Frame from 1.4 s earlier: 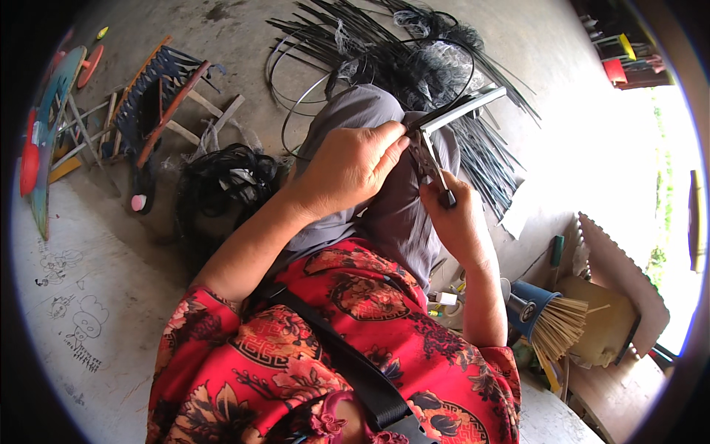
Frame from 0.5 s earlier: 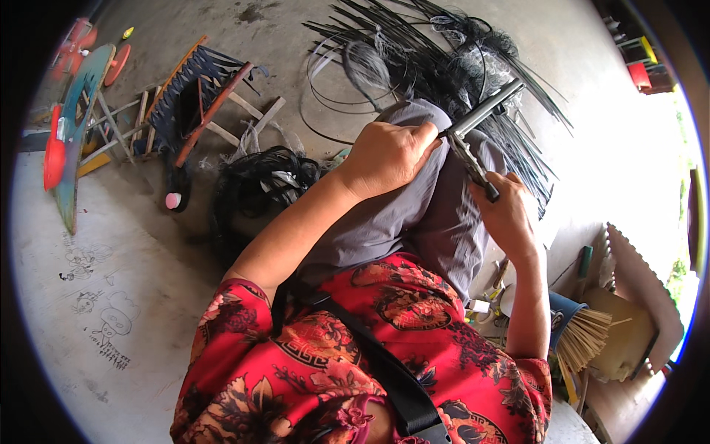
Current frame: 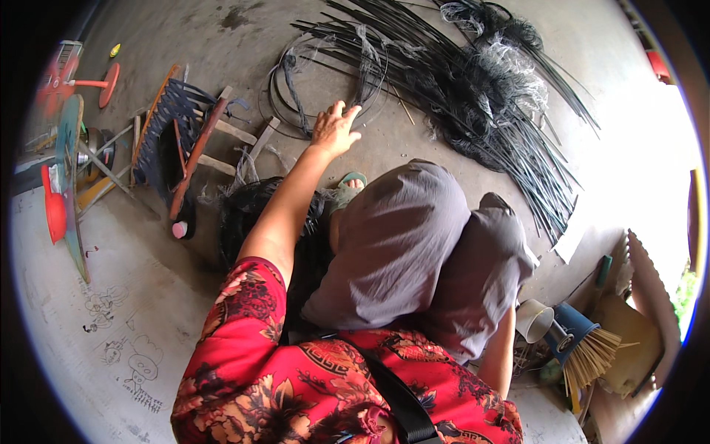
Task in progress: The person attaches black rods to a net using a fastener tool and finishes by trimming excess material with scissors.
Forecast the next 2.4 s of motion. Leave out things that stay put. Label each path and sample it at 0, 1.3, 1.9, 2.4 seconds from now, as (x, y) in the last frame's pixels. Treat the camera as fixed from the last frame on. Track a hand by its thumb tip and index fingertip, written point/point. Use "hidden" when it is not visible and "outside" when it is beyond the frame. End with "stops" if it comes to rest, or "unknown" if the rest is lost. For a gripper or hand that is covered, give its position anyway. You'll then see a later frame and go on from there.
metal fastener pliers: hidden (516, 270) (487, 257) (508, 329)
black rod with netting: (327, 83) (268, 228) hidden hidden
left hand: (345, 125)/(340, 100) (283, 288)/(280, 279) (283, 239)/(284, 208) (376, 348)/(374, 330)
right hand: (499, 255)/(495, 256) (485, 229)/(483, 233) (458, 248)/(465, 244) (510, 156)/(511, 152)

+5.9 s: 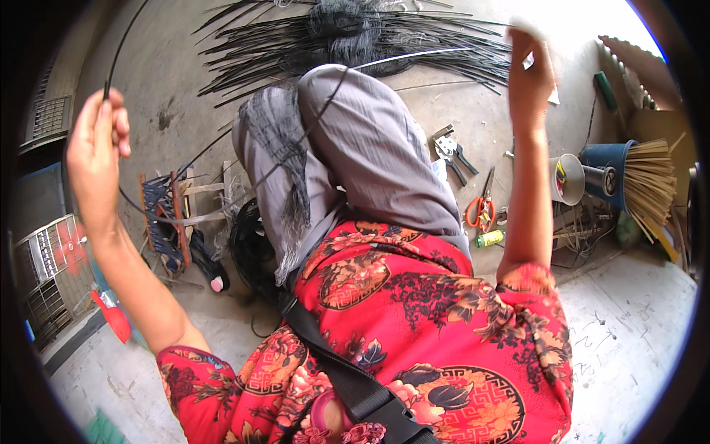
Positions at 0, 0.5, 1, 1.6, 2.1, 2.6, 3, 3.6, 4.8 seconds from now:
metal fastener pliers: (447, 149) (461, 147) (474, 105) (418, 86) (333, 77) (316, 87) (311, 86) (300, 80) (325, 3)
black rod with netting: (277, 164) (278, 159) (259, 160) (109, 124) (249, 68) (253, 84) (248, 87) (254, 86) (197, 97)
left hand: (108, 107)/(122, 96) (115, 129)/(134, 120) (127, 152)/(150, 139) (106, 158)/(122, 140) (230, 111)/(241, 101) (245, 111)/(237, 97) (245, 110)/(237, 100) (250, 94)/(244, 88) (191, 97)/(195, 102)
right hand: (423, 96)/(418, 80) (454, 167)/(459, 164) (465, 128)/(465, 130) (383, 117)/(371, 111) (338, 137)/(337, 120) (322, 140)/(320, 110) (313, 133)/(316, 101) (298, 109)/(321, 112) (287, 52)/(292, 45)

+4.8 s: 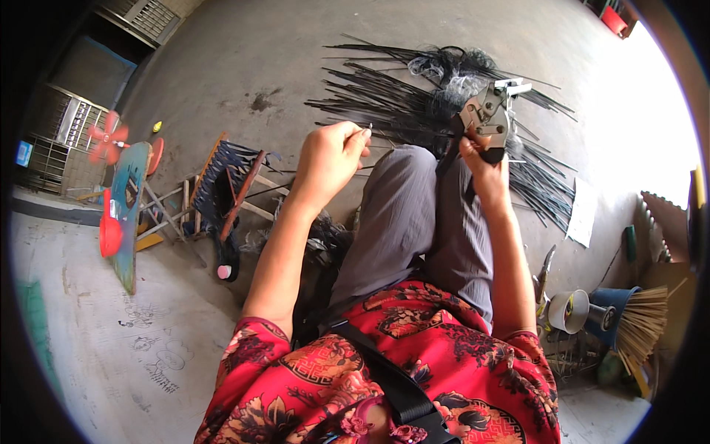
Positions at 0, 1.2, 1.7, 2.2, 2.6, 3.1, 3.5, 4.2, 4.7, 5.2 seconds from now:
metal fastener pliers: (489, 114) (455, 162) (438, 160) (433, 157) (428, 154) (424, 141) (431, 218) (400, 279) stops
black rod with netting: (367, 129) (436, 142) (436, 147) (429, 145) (419, 145) (409, 133) (379, 90) (318, 188) (302, 162) (334, 155)
black rod with netting: hidden hidden hidden hidden hidden hidden hidden hidden (481, 143) (525, 123)
left hand: (363, 126)/(361, 131) (422, 156)/(423, 152) (420, 172)/(419, 150) (415, 173)/(412, 155) (410, 161)/(406, 149) (403, 142)/(397, 136) (344, 118)/(355, 105) (105, 161)/(127, 105) (99, 143)/(113, 104) (253, 134)/(225, 123)
right hand: (449, 139)/(448, 130) (467, 205)/(473, 192) (465, 206)/(471, 192) (461, 194)/(467, 193) (442, 187)/(449, 187) (435, 175)/(449, 182) (445, 255)/(451, 234) (463, 140)/(459, 126) (474, 147)/(475, 153) (526, 151)/(516, 163)

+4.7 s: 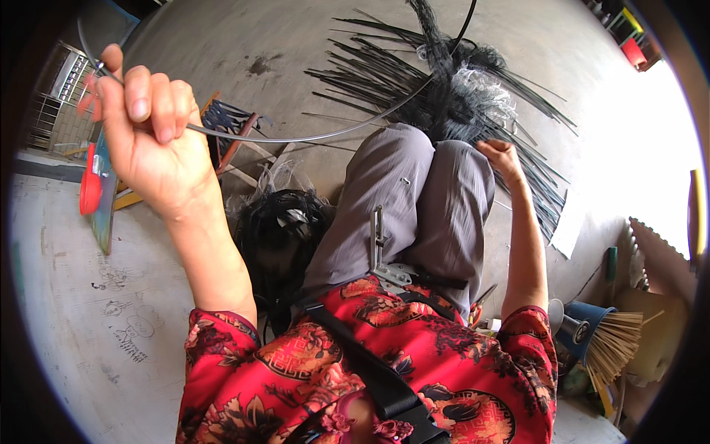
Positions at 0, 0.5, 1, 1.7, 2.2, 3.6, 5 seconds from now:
metal fastener pliers: (390, 273) (390, 273) (390, 273) (392, 266) (400, 247) (387, 268) (424, 275)
black rod with netting: (305, 139) (331, 134) hidden hidden hidden hidden hidden
black rod with netting: (479, 142) (528, 131) (401, 156) (519, 226) hidden hidden hidden
small metal clip: (405, 181) (405, 181) (405, 181) (405, 181) (405, 181) (409, 205) hidden
left hand: (87, 101)/(107, 57) (250, 103)/(223, 89) (313, 106)/(336, 99) (378, 213)/(379, 203) (399, 221)/(400, 211) (370, 205)/(371, 200) (395, 262)/(419, 246)
right hand: (472, 145)/(472, 151) (526, 158)/(514, 168) (468, 205)/(470, 221) (482, 188)/(491, 183) (397, 268)/(408, 228) (398, 206)/(403, 203) (436, 276)/(431, 284)

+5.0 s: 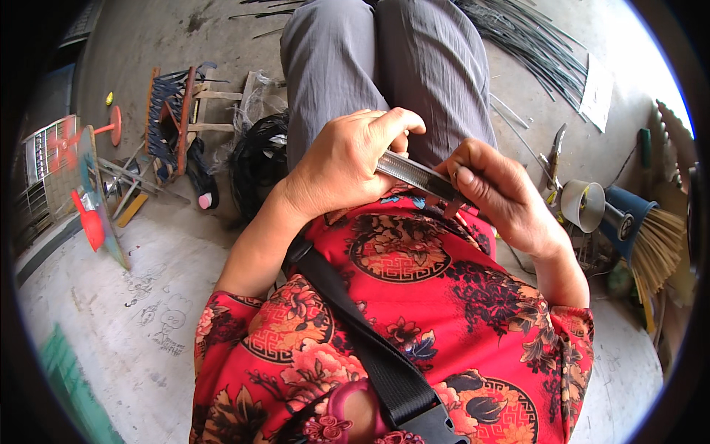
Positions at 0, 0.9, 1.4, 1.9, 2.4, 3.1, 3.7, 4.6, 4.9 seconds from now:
metal fastener pliers: (415, 175) (414, 178) (410, 176) (401, 178) (396, 179) (426, 188) (432, 197) (420, 196) (433, 210)
left hand: (383, 158)/(409, 129) (382, 189)/(411, 130) (365, 162)/(365, 152) (358, 159)/(360, 156) (354, 156)/(362, 145) (384, 179)/(396, 154) (376, 196)/(404, 182) (373, 202)/(402, 197) (414, 206)/(433, 193)
right hand: (444, 168)/(440, 181) (432, 182)/(430, 181) (433, 183)/(432, 181) (427, 183)/(428, 182) (425, 184)/(426, 183) (448, 194)/(442, 205) (445, 196)/(440, 205) (437, 201)/(434, 204) (435, 203)/(435, 202)

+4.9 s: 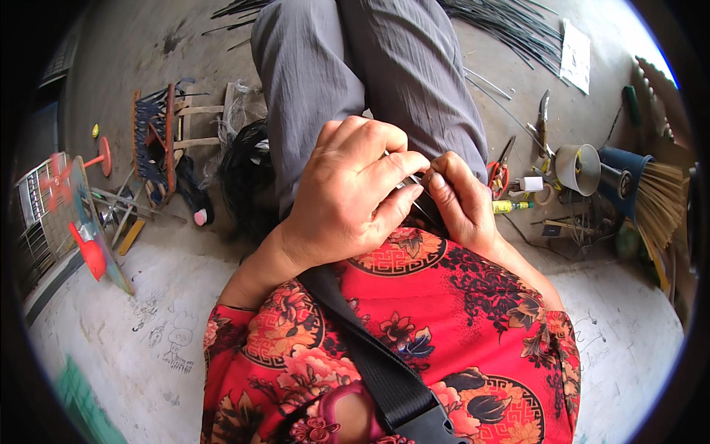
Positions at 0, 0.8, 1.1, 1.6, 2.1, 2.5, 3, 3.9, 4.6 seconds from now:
metal fastener pliers: (419, 189) (406, 171) (405, 171) (404, 170) (405, 173) (404, 172) (408, 172) (400, 167) (405, 154)
left hand: (394, 181)/(412, 162) (355, 146)/(357, 141) (366, 187)/(374, 178) (359, 155)/(356, 147) (367, 155)/(367, 149) (366, 160)/(368, 154) (369, 156)/(376, 149) (362, 141)/(368, 135) (347, 130)/(345, 130)
right hand: (418, 176)/(418, 176) (438, 171)/(425, 176) (435, 169)/(424, 175) (432, 173)/(424, 177) (421, 176)/(420, 174) (419, 176)/(419, 174) (420, 173)/(419, 172) (416, 171)/(415, 171) (431, 157)/(424, 168)

